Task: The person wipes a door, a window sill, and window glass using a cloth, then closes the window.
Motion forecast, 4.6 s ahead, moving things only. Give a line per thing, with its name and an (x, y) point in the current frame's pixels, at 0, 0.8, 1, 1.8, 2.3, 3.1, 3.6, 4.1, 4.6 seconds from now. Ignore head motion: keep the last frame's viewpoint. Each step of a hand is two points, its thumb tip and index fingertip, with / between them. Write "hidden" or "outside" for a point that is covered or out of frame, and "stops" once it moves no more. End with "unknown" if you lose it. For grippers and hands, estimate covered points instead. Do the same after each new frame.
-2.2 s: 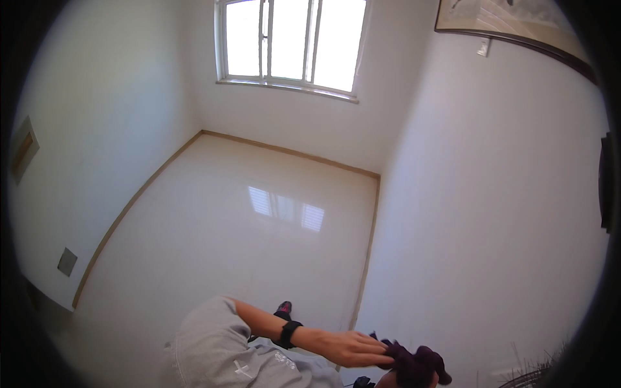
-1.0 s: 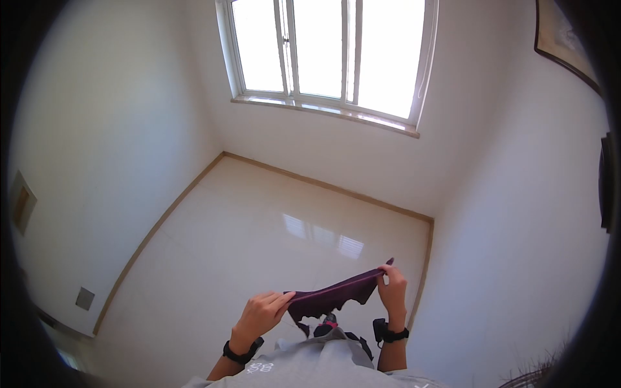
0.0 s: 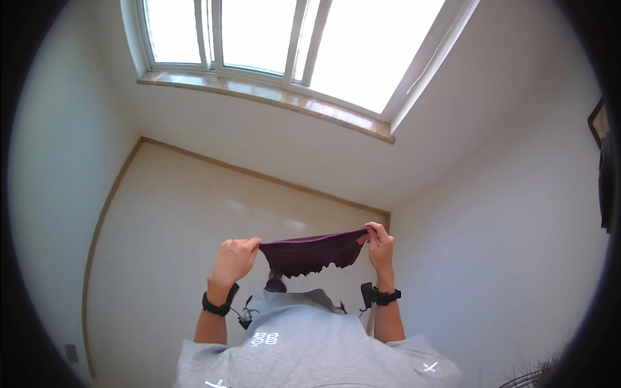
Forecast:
purple cloth: (312, 252) (366, 139) (373, 117) (371, 125) (345, 117) (267, 96) (324, 115) (356, 122) (376, 127)
left hand: (254, 247)/(256, 244) (343, 126)/(345, 118) (360, 120)/(356, 106) (365, 128)/(364, 115) (339, 118)/(341, 104) (259, 102)/(261, 89) (308, 117)/(316, 108) (333, 127)/(345, 117) (362, 131)/(371, 121)
right hand: (370, 228)/(366, 225) (394, 149)/(395, 145) (386, 126)/(393, 120) (378, 128)/(383, 124) (356, 121)/(362, 116) (273, 103)/(276, 88) (332, 119)/(344, 113) (366, 126)/(378, 122) (382, 128)/(391, 124)

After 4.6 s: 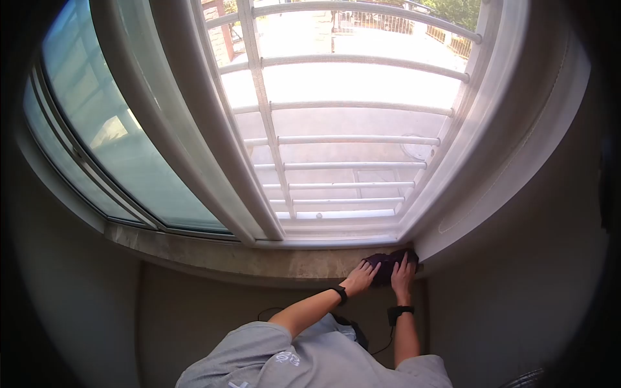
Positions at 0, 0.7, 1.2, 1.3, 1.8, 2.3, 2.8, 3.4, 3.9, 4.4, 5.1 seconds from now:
purple cloth: (387, 267) (282, 273) (181, 264) (176, 260) (196, 254) (212, 257) (140, 246) (127, 243) (128, 245) (111, 236) (105, 233)
left hand: (370, 281)/(379, 262) (268, 286)/(269, 265) (174, 267)/(168, 254) (170, 262)/(164, 251) (198, 260)/(191, 245) (206, 261)/(205, 248) (138, 246)/(133, 235) (128, 242)/(125, 232) (124, 243)/(122, 235) (110, 236)/(105, 230) (107, 243)/(104, 235)
right hand: (396, 264)/(406, 252) (294, 272)/(300, 260) (188, 270)/(189, 251) (182, 267)/(181, 248) (198, 262)/(197, 246) (218, 266)/(222, 251) (146, 251)/(147, 239) (130, 248)/(128, 239) (135, 254)/(131, 236) (117, 245)/(111, 232) (106, 239)/(103, 227)

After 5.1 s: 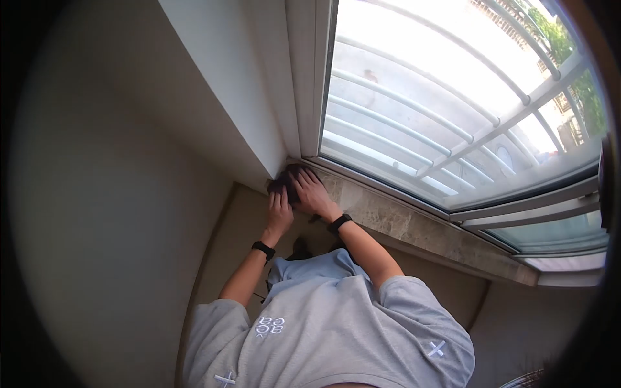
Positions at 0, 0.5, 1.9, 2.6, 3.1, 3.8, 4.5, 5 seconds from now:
purple cloth: (290, 184) (349, 211) (374, 220) (324, 198) (415, 243) (380, 222) (450, 256) (432, 249)
left hand: (288, 203)/(284, 187) (334, 218)/(343, 198) (356, 228)/(365, 210) (317, 194)/(318, 175) (395, 249)/(413, 239) (363, 218)/(360, 200) (439, 264)/(449, 250) (419, 253)/(421, 234)
right hand: (294, 199)/(292, 172) (349, 230)/(362, 203) (385, 223)/(404, 213) (329, 219)/(332, 200) (421, 250)/(435, 239) (394, 238)/(402, 219) (457, 266)/(465, 254) (436, 255)/(447, 239)

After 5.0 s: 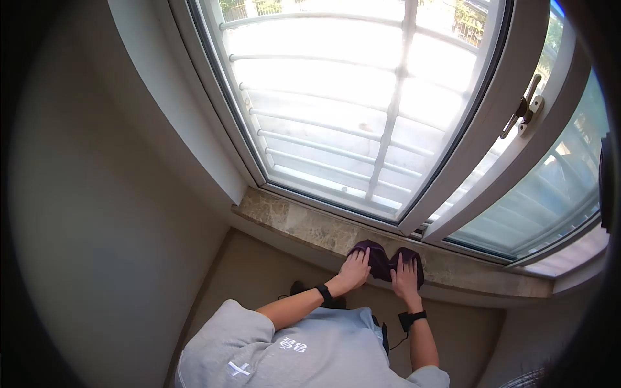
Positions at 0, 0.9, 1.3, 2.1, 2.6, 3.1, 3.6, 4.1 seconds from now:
purple cloth: (384, 265) (358, 255) (424, 277) (297, 233) (275, 217) (350, 246) (292, 230) (255, 132)
left hand: (369, 269)/(368, 248) (346, 252)/(353, 234) (406, 290)/(419, 273) (291, 226)/(284, 209) (268, 210)/(261, 196) (339, 246)/(344, 230) (290, 233)/(288, 214) (243, 134)/(225, 112)
right hand: (391, 271)/(402, 254) (371, 273)/(380, 256) (436, 274)/(449, 263) (303, 242)/(306, 223) (288, 249)/(287, 229) (363, 253)/(377, 243) (301, 233)/(305, 216) (275, 138)/(289, 106)

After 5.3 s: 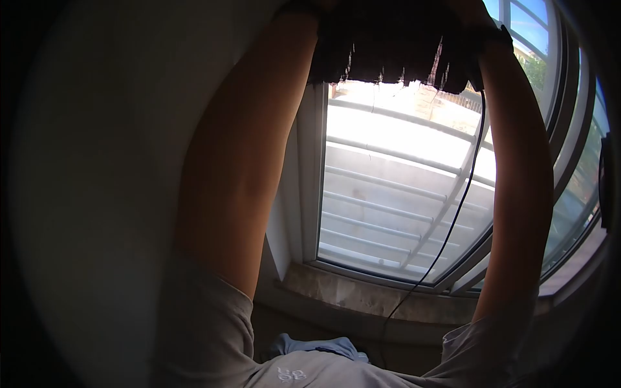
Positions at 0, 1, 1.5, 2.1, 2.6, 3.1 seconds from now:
purple cloth: (393, 34) (393, 187) (435, 194) (478, 201) (437, 251) (429, 257)
left hand: outside (385, 167)/(388, 132) unknown
right hand: outside (402, 177)/(403, 151) unknown

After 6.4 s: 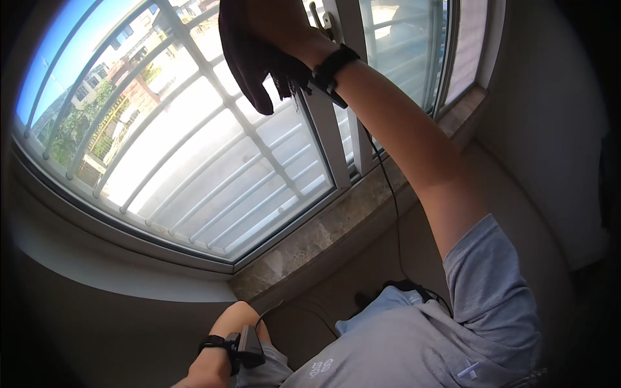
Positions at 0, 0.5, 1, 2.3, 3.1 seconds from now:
purple cloth: (260, 53) (263, 42) (269, 4) outside (337, 71)
left hand: outside (253, 99)/(242, 103) outside/(146, 1) outside (333, 72)/(320, 47)
right hand: outside outside outside outside (335, 62)/(338, 22)

